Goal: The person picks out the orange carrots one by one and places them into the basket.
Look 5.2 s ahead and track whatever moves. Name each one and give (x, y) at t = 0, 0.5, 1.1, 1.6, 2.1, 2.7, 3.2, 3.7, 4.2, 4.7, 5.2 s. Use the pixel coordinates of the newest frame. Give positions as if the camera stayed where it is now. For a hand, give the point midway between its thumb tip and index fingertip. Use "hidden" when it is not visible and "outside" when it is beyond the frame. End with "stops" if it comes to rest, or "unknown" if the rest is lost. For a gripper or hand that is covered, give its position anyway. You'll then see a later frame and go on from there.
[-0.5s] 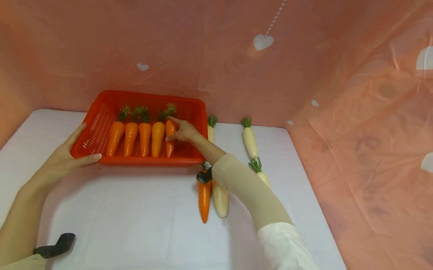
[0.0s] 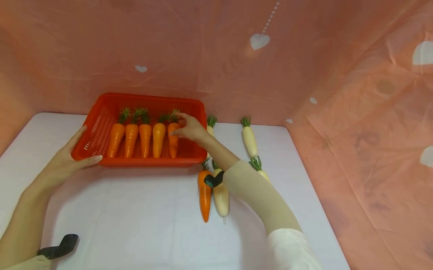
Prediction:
large orange carrot: (204, 194) (204, 194) (204, 194) (204, 194) (205, 193) (204, 193) (215, 178) (214, 153) (197, 133) (179, 131) (180, 136)
white radish with green leaves: (221, 193) (221, 193) (221, 193) (221, 193) (230, 187) (235, 185) (234, 187) (232, 188) (232, 188) (232, 188) hidden
right hand: (169, 123) (184, 128) (200, 150) (203, 174) (201, 180) (198, 180) (210, 165) (208, 141) (190, 120) (173, 117) (173, 125)

